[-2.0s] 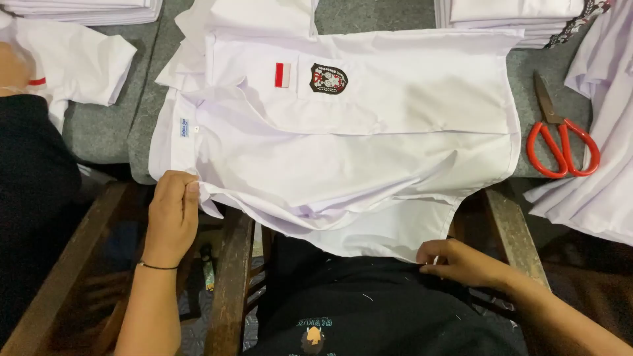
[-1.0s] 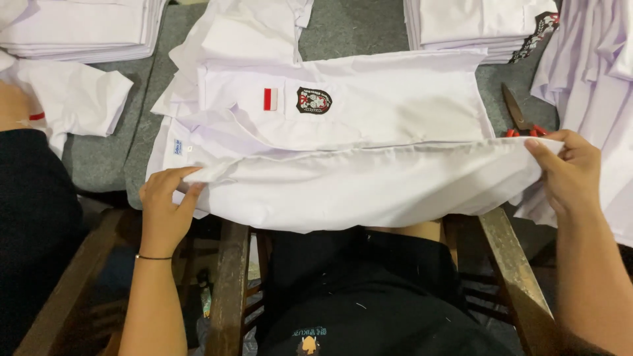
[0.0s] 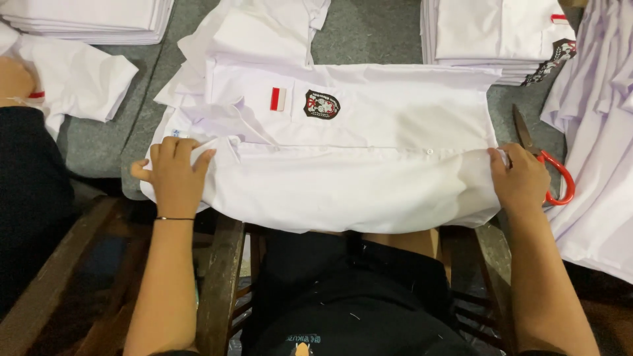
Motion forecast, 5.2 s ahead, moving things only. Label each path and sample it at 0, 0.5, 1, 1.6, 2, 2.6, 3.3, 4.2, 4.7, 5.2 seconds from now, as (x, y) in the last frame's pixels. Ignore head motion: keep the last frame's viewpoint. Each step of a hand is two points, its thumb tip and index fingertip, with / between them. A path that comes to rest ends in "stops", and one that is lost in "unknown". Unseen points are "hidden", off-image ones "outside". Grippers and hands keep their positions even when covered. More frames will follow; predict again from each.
left hand: (209, 153)/(199, 150) (340, 214)/(329, 169) (346, 198)/(333, 161) (381, 222)/(372, 175) (384, 200)/(386, 172) (374, 181)/(361, 150) (375, 180)/(361, 149) unknown
right hand: (495, 152)/(503, 155) (414, 182)/(410, 160) (414, 184)/(408, 161) (413, 184)/(408, 161) (413, 184)/(410, 161) (376, 189)/(377, 161) (383, 186)/(384, 169) (397, 180)/(398, 158) (397, 194)/(392, 163) (439, 179)/(428, 173)

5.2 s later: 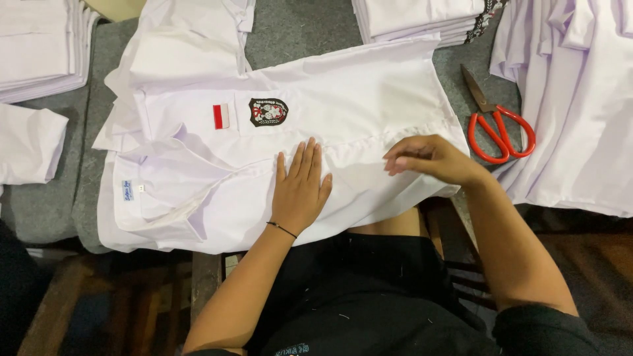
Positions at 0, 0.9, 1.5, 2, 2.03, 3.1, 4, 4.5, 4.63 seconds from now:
left hand: (329, 175)/(318, 146) (326, 182)/(318, 153) (135, 266)/(132, 265) (162, 246)/(163, 235) (158, 246)/(158, 237) (155, 277)/(121, 240) (313, 122)/(307, 94) (309, 115)/(290, 98) (309, 116)/(289, 97)
right hand: (397, 163)/(385, 159) (428, 133)/(429, 119) (440, 139)/(455, 109) (457, 118)/(467, 82) (458, 116)/(467, 80) (460, 118)/(460, 94) (317, 135)/(309, 105) (349, 97)/(360, 75) (383, 89)/(394, 68)

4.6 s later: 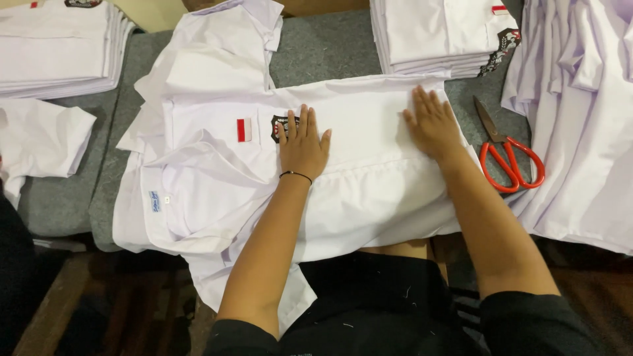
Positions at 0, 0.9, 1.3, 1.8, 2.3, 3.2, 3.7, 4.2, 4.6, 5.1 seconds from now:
left hand: (329, 130)/(310, 112) (312, 138)/(303, 113) (312, 137)/(304, 112) (312, 138)/(300, 111) (311, 140)/(300, 112) (338, 144)/(328, 118) (246, 133)/(214, 109) (245, 127)/(207, 115) (266, 128)/(236, 108) (250, 136)/(234, 112)
right hand: (400, 111)/(412, 92) (349, 118)/(347, 99) (424, 109)/(430, 91) (316, 135)/(309, 117) (408, 107)/(410, 91) (356, 136)/(357, 117) stops

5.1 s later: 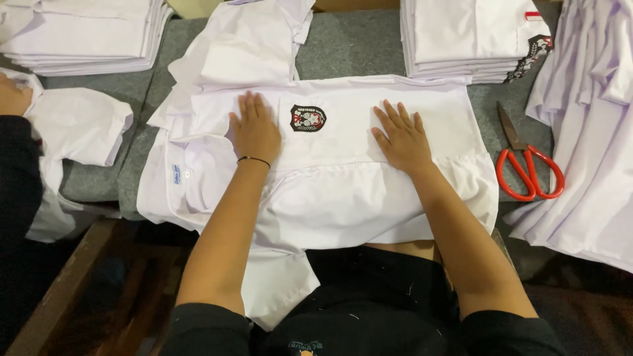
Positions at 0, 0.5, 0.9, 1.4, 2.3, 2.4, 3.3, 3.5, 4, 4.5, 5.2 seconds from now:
white short-sleeved shirt with flag patch and crest: (315, 166) (315, 166) (315, 166) (315, 166) (315, 166) (315, 166) (314, 208) stops
left hand: (270, 121)/(258, 97) (352, 136)/(341, 110) (344, 130)/(330, 109) (284, 138)/(295, 128) (204, 231)/(188, 226) (200, 230)/(188, 223) (180, 282)/(177, 266) (157, 248)/(149, 234) (346, 156)/(345, 131) (351, 134)/(343, 109) (351, 134)/(344, 110)
right hand: (374, 128)/(376, 110) (373, 127)/(376, 108) (417, 114)/(429, 99) (454, 139)/(470, 120) (485, 197)/(503, 183) (486, 196)/(504, 185) (495, 245)/(496, 240) (491, 210)/(486, 215) (353, 146)/(355, 119) (398, 117)/(404, 96) (367, 139)/(371, 114)

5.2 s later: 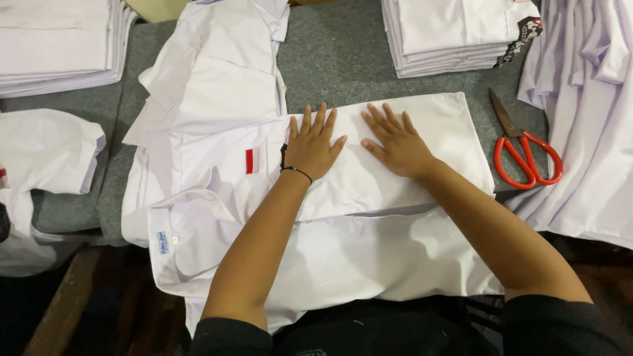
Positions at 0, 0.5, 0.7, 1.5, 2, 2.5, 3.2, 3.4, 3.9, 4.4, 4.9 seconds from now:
left hand: (344, 137)/(334, 111) (320, 118)/(312, 98) (247, 93)/(243, 73) (199, 70)/(194, 43) (300, 115)/(279, 87) (265, 81)/(246, 56) (290, 107)/(284, 79) (281, 101)/(273, 79) (240, 82)/(226, 60) (274, 101)/(267, 72) (262, 101)/(250, 78)

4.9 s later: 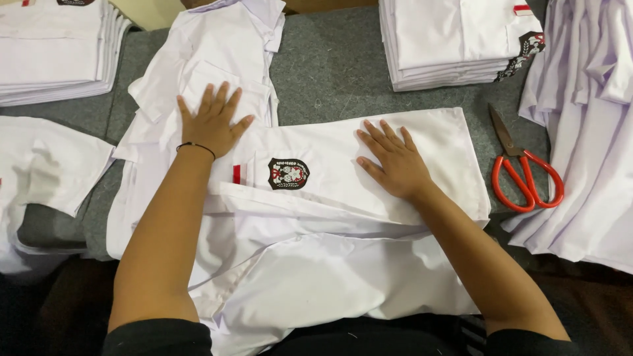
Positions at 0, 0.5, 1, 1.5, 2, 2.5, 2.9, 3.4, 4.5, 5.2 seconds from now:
white short-sleeved shirt with flag patch and crest: (297, 232) (297, 232) (297, 232) (297, 232) (297, 232) (299, 231) (301, 214) (308, 210) (304, 210) (298, 203)
left hand: (250, 116)/(239, 91) (193, 105)/(178, 83) (286, 129)/(279, 105) (248, 109)/(240, 83) (182, 138)/(157, 118) (172, 138)/(162, 143) (154, 100)/(143, 99) (175, 110)/(161, 85) (163, 276)/(183, 257) (171, 231)/(181, 215)

